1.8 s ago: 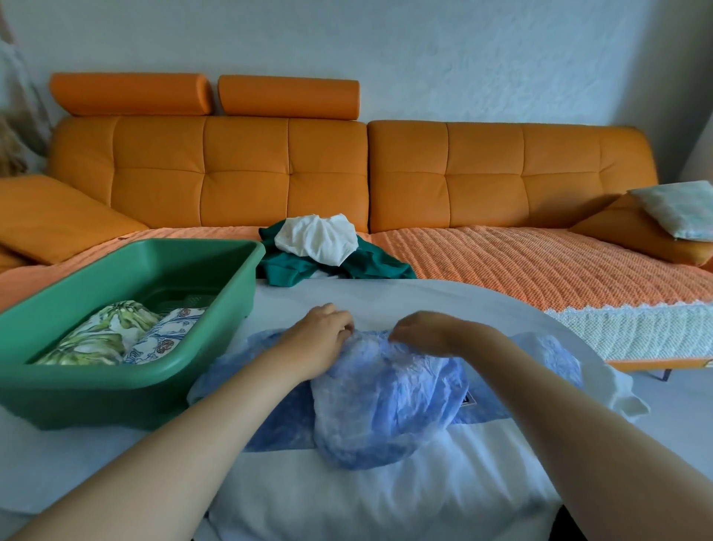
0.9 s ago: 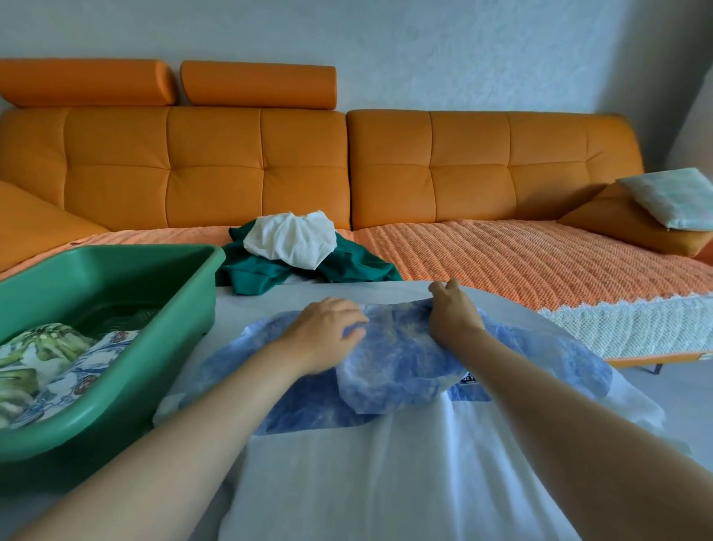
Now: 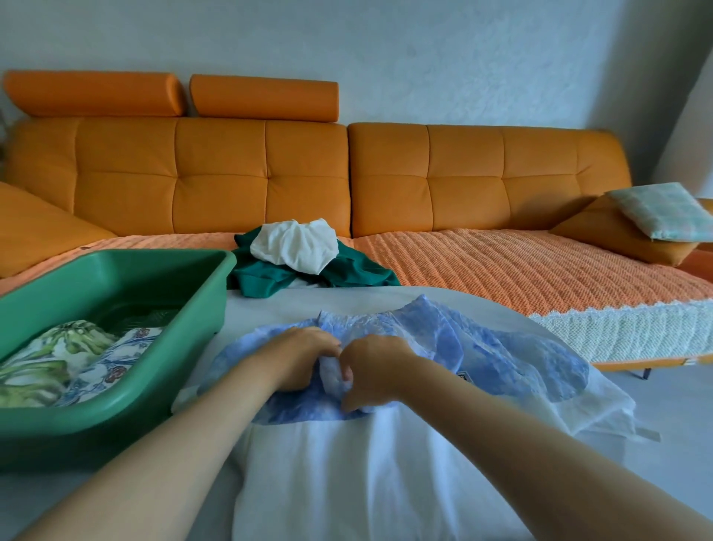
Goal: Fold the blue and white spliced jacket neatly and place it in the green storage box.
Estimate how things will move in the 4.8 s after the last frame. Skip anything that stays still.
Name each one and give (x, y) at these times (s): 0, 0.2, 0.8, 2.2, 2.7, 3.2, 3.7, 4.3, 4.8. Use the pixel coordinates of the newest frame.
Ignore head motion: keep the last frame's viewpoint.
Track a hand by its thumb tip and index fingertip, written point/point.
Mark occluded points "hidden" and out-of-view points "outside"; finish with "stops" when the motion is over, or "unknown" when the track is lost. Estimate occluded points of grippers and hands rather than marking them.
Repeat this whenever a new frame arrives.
blue and white spliced jacket: (384, 413) (383, 411) (396, 418) (403, 415) (392, 398) (385, 391) (381, 403) (390, 400) (370, 405)
left hand: (318, 360)/(337, 354) (306, 359)/(326, 361) (339, 340)/(347, 348) (407, 378)/(379, 330) (380, 337)/(355, 310) (378, 354)/(363, 328) (376, 383)/(354, 344) (197, 311)/(209, 286) (239, 335)/(234, 327)
right hand: (345, 400)/(349, 378) (376, 359)/(356, 362) (378, 377)/(364, 380) (395, 354)/(400, 324) (384, 337)/(397, 306) (381, 324)/(390, 302) (360, 363)/(366, 328) (242, 345)/(225, 321) (283, 303)/(267, 305)

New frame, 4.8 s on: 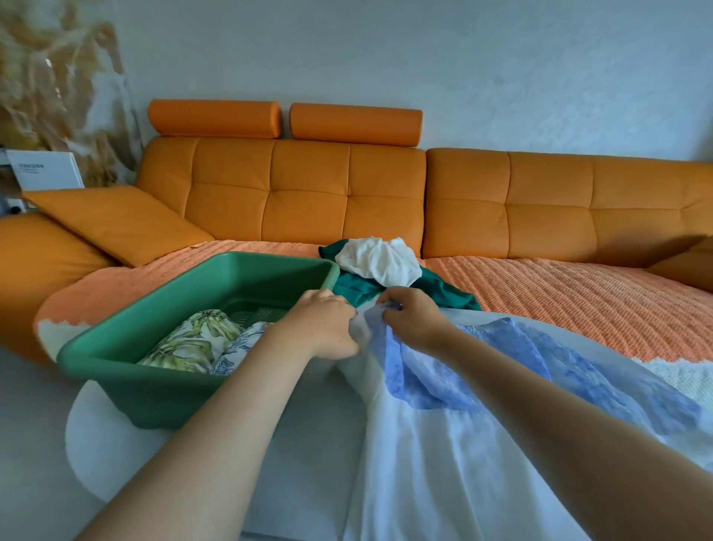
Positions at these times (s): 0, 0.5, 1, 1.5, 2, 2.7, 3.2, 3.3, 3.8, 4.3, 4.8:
blue and white spliced jacket: (479, 424) (505, 422) (506, 434) (509, 440) (509, 446) (509, 444) (500, 436) (497, 431) (493, 437) (509, 449) (509, 456)
left hand: (357, 338)/(351, 331) (389, 295)/(369, 302) (406, 315)/(436, 313) (440, 389)/(434, 359) (442, 371)/(440, 342) (421, 377)/(411, 345) (414, 332)/(413, 334) (401, 313)/(397, 322) (438, 388)/(424, 356) (424, 419)/(447, 382) (395, 401)/(408, 404)
right hand: (393, 314)/(379, 314) (438, 327)/(431, 298) (498, 376)/(485, 357) (509, 406)/(486, 394) (499, 428)/(469, 379) (537, 382)/(533, 370) (496, 372)/(503, 382) (497, 358)/(498, 366) (464, 376)/(453, 364) (501, 381)/(494, 380) (493, 410)/(469, 390)

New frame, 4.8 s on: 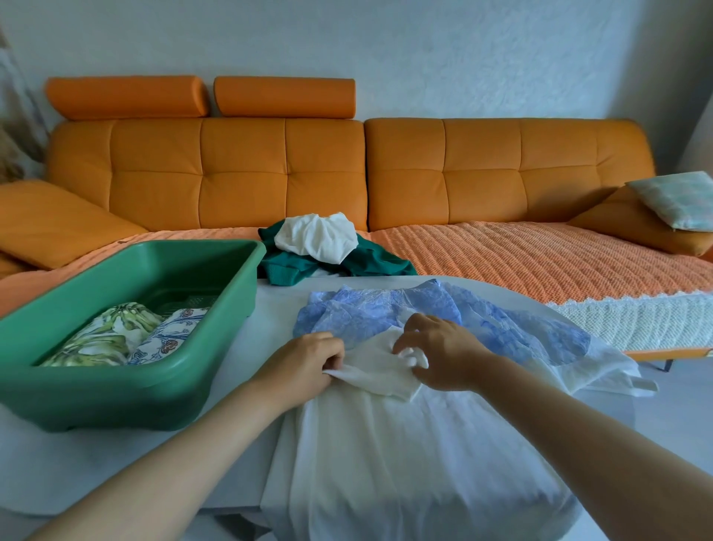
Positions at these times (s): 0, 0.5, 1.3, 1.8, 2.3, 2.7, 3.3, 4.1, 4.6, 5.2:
blue and white spliced jacket: (423, 402) (422, 402) (417, 402) (388, 383) (417, 382) (402, 363) (406, 362) (409, 360) (412, 366) (386, 370)
left hand: (319, 368)/(330, 369) (324, 381)/(331, 387) (384, 362)/(367, 325) (352, 336)/(341, 305) (468, 320)/(467, 305) (535, 340)/(527, 341) (546, 336)/(548, 316) (549, 326)/(549, 310) (428, 268)/(417, 277) (355, 297)/(370, 293)
right hand: (411, 364)/(390, 349) (406, 362)/(400, 342) (381, 369)/(390, 333) (353, 336)/(364, 307) (509, 317)/(491, 301) (560, 343)/(567, 323) (586, 327)/(585, 335) (603, 322)/(597, 319) (415, 290)/(426, 263) (401, 329)/(408, 301)

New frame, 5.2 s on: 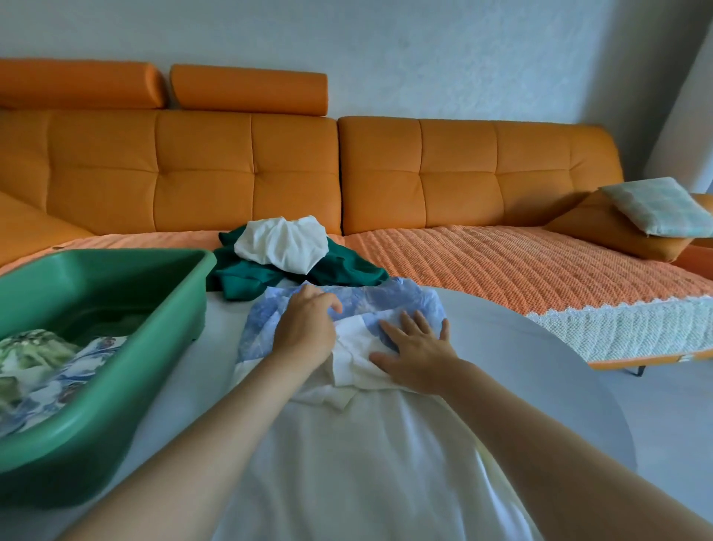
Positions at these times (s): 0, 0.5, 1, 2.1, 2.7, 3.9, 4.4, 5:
blue and white spliced jacket: (356, 402) (350, 400) (361, 387) (350, 395) (347, 397) (338, 401) (341, 412) (356, 390)
left hand: (320, 316)/(338, 312) (332, 335)/(317, 332) (408, 297)/(420, 295) (310, 309)/(305, 310) (316, 342)/(309, 330) (258, 344)/(250, 330) (288, 313)/(295, 295) (316, 295)/(327, 266)
right hand: (373, 352)/(382, 318) (407, 309)/(399, 291) (434, 323)/(430, 298) (373, 329)/(367, 305) (352, 345)/(355, 320) (314, 359)/(299, 335) (303, 376)/(288, 370) (341, 323)/(334, 309)

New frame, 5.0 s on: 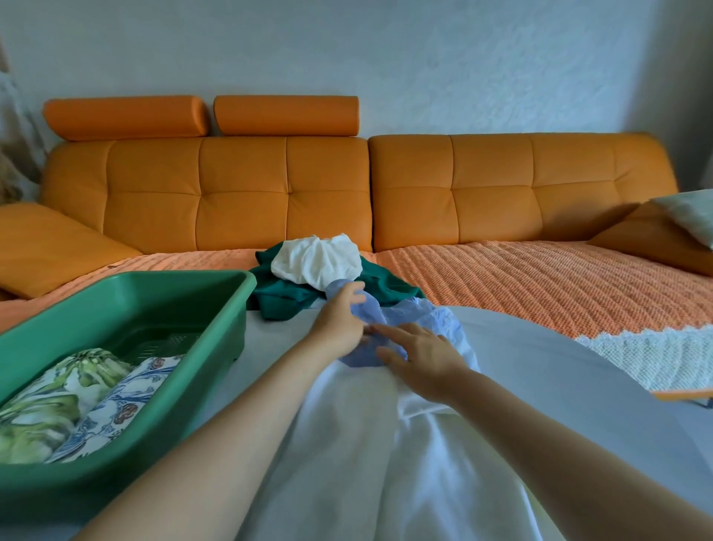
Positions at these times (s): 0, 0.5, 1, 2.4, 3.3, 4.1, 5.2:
blue and white spliced jacket: (396, 418) (397, 421) (402, 408) (417, 451) (378, 449) (409, 475) (399, 498)
left hand: (353, 318)/(364, 287) (356, 384)/(349, 339) (389, 369)/(374, 325) (354, 461)/(338, 414) (306, 401)/(278, 412) (291, 513)/(311, 496) outside/(349, 470)
right hand: (380, 347)/(372, 332) (404, 340)/(391, 331) (367, 300)/(373, 272) (375, 426)/(387, 389) (373, 398)/(348, 396) outside/(319, 497) (347, 507)/(361, 405)

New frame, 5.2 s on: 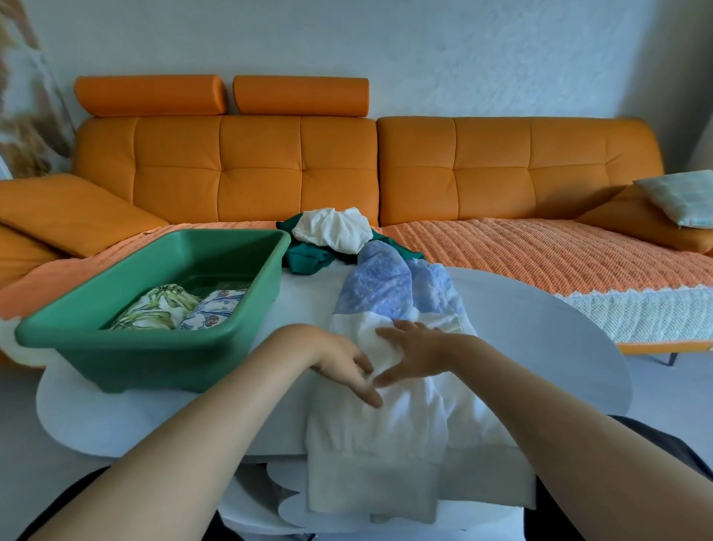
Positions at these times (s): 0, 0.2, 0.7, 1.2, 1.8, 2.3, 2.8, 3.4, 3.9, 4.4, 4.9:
blue and white spliced jacket: (407, 379) (397, 384) (387, 379) (371, 365) (372, 359) (375, 358) (393, 352) (393, 356) (389, 358) (382, 352) (370, 355)
left hand: (381, 398)/(371, 365) (363, 362)/(358, 373) (366, 315)/(346, 290) (324, 274)/(323, 275) (346, 275)/(359, 269) (349, 292)/(340, 276) (377, 304)/(369, 285) (401, 319)/(395, 292) (381, 321)/(387, 296) (384, 287)/(366, 267) (353, 296)/(359, 289)
right hand: (371, 382)/(377, 328) (371, 351)/(373, 353) (371, 352)/(364, 306) (361, 319)/(357, 296) (362, 319)/(358, 291) (366, 315)/(365, 292) (405, 295)/(398, 287) (427, 294)/(421, 283) (428, 309)/(422, 287) (379, 274)/(379, 272) (363, 309)/(366, 288)

